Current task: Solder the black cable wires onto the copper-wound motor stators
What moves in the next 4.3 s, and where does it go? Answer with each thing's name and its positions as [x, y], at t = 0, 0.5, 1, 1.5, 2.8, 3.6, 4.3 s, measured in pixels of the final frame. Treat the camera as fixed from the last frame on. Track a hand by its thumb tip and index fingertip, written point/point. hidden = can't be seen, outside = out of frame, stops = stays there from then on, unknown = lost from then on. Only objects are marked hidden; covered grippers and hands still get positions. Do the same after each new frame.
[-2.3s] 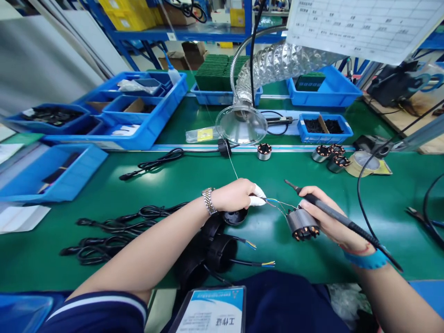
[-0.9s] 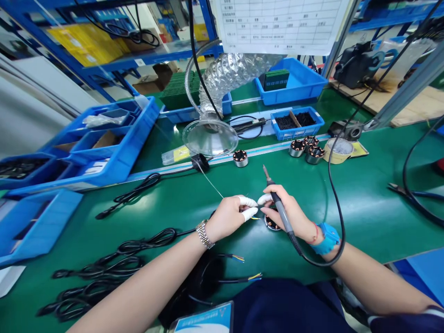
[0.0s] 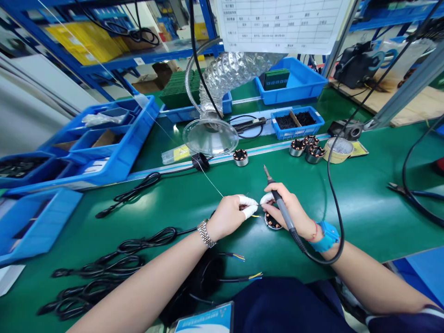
soldering iron: [282, 208] [279, 209] [278, 216] [280, 218] [277, 213] [283, 219] [283, 217]
thin silver solder wire: [211, 181] [209, 184] [211, 180] [221, 177] [211, 182] [225, 179] [218, 180]
left hand: [256, 209]/[258, 211] [254, 211]/[259, 210] [253, 213]/[252, 220] [263, 211]/[261, 215] [256, 214]/[259, 211] [260, 216]/[263, 210] [259, 215]/[265, 211]
right hand: [266, 207]/[266, 192] [267, 206]/[264, 192] [268, 211]/[262, 204] [271, 211]/[265, 206] [266, 209]/[265, 196] [271, 214]/[268, 206] [268, 214]/[267, 204]

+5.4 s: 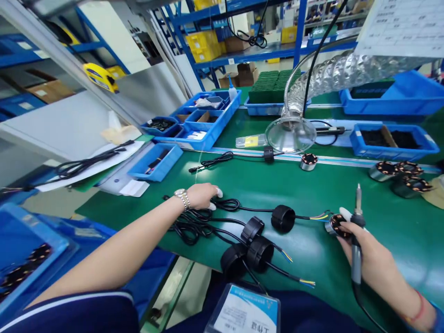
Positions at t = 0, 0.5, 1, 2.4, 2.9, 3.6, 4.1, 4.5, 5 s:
soldering iron: [357, 245] [311, 178] [426, 190] [336, 242] [336, 243] [335, 241] [339, 238] [340, 237] [352, 248]
copper-wound motor stator: [336, 224] [305, 175] stops
copper-wound motor stator: [411, 187] [411, 187] [411, 188] [322, 230] [322, 230] [322, 229] [321, 228] stops
black cable with round cap: [230, 204] [219, 169] stops
thin silver solder wire: [199, 165] [182, 154] hidden [307, 181] [307, 188] [304, 198] [278, 182] [276, 174] [250, 178]
left hand: [216, 207]/[222, 199] [210, 168]/[208, 166] [211, 167]/[215, 163] [320, 215]/[306, 217] [319, 222]/[307, 222] [328, 236]/[314, 237] [275, 244]/[274, 240] [270, 204]/[267, 207] [284, 221]/[277, 218]
right hand: [340, 240]/[340, 225] [308, 182]/[301, 171] [412, 191]/[424, 175] [326, 244]/[324, 224] [327, 244]/[324, 224] [324, 241]/[324, 222] [320, 239]/[326, 220] [320, 238]/[328, 219] [324, 238]/[334, 220]

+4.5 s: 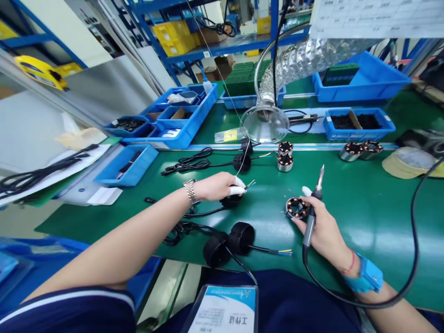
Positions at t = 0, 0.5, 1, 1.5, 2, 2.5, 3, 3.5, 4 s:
soldering iron: [312, 215] [320, 222] [287, 231] [284, 229] [290, 224] [290, 225] [302, 221] [303, 220] [296, 218]
copper-wound motor stator: [297, 209] [294, 205] hidden hidden hidden hidden hidden hidden [282, 204]
black cable with round cap: [189, 213] [185, 207] [182, 206] [178, 208] [183, 207] [189, 193] stops
thin silver solder wire: [243, 160] [215, 166] [215, 166] [215, 166] [215, 166] [215, 166] [215, 166] [230, 170] [235, 165]
left hand: [246, 192]/[245, 196] [262, 207]/[256, 205] [256, 218]/[257, 214] [257, 201]/[263, 202] [258, 211]/[255, 213] [258, 213]/[266, 213] [259, 201]/[265, 200] [269, 210]/[273, 210] [268, 207]/[270, 210]
right hand: [296, 218]/[302, 200] [297, 217]/[304, 199] [273, 219]/[270, 211] [272, 218]/[268, 207] [275, 207]/[275, 196] [274, 212]/[269, 204] [276, 208]/[283, 193] [275, 209]/[282, 195] [278, 208]/[278, 195]

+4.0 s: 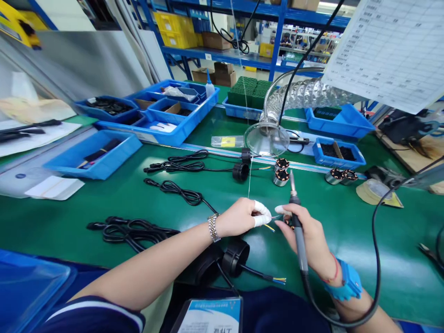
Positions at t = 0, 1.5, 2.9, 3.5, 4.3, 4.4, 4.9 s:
soldering iron: [299, 233] [303, 224] [340, 224] [340, 222] [339, 221] [340, 221] [345, 223]
copper-wound motor stator: [289, 219] [285, 230] stops
black cable with round cap: [193, 198] [206, 199] [210, 198] stops
thin silver solder wire: [250, 178] [265, 175] stops
left hand: [271, 220]/[270, 223] [277, 213]/[273, 214] stops
right hand: [281, 223]/[283, 210] [288, 215]/[289, 205] [317, 217]/[315, 217] [316, 216]/[314, 216] [316, 216]/[314, 216] [317, 216]/[315, 215] [322, 214]/[319, 205]

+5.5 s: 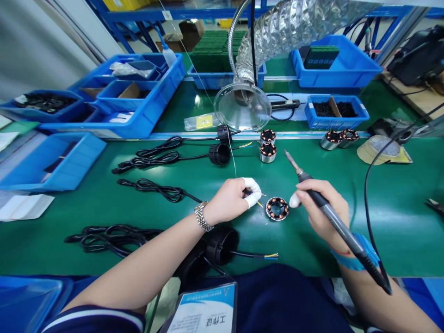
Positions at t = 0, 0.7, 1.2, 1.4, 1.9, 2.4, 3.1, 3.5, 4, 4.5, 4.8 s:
soldering iron: [327, 209] [293, 213] [298, 209] [296, 209] [295, 209] [293, 210] [275, 216] [290, 209] [290, 210] [284, 213] [285, 210]
black cable with round cap: [173, 194] [168, 195] stops
thin silver solder wire: [233, 159] [220, 159] [226, 164] [227, 164] [228, 160] [220, 160] [218, 161] [220, 162] [226, 160] stops
left hand: [259, 196]/[259, 199] [249, 201]/[249, 201] [258, 207]/[264, 203] [257, 204]/[261, 203] [258, 200]/[258, 202] [257, 205]/[257, 208] [258, 203]/[258, 207] [257, 202]/[257, 205] [255, 202]/[254, 205] stops
right hand: [298, 195]/[296, 188] [270, 205]/[273, 191] [268, 203]/[277, 184] [266, 202]/[275, 183] [271, 204]/[276, 186] [271, 203]/[268, 188] [268, 206]/[251, 196] [266, 203]/[264, 186] stops

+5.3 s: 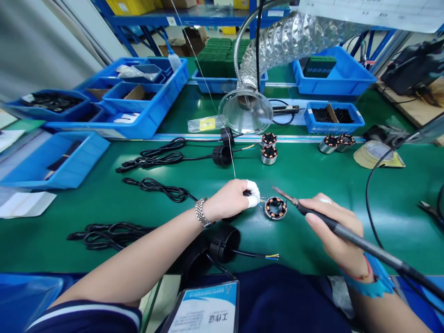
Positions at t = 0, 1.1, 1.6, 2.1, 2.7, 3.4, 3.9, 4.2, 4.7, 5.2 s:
right hand: [308, 215]/[300, 204] [301, 216]/[295, 198] [305, 221]/[296, 212] [302, 218]/[294, 211] [303, 219]/[293, 211] [304, 219]/[295, 211] [309, 219]/[300, 210] [303, 220]/[294, 211] [310, 219]/[302, 210] [312, 217]/[305, 206]

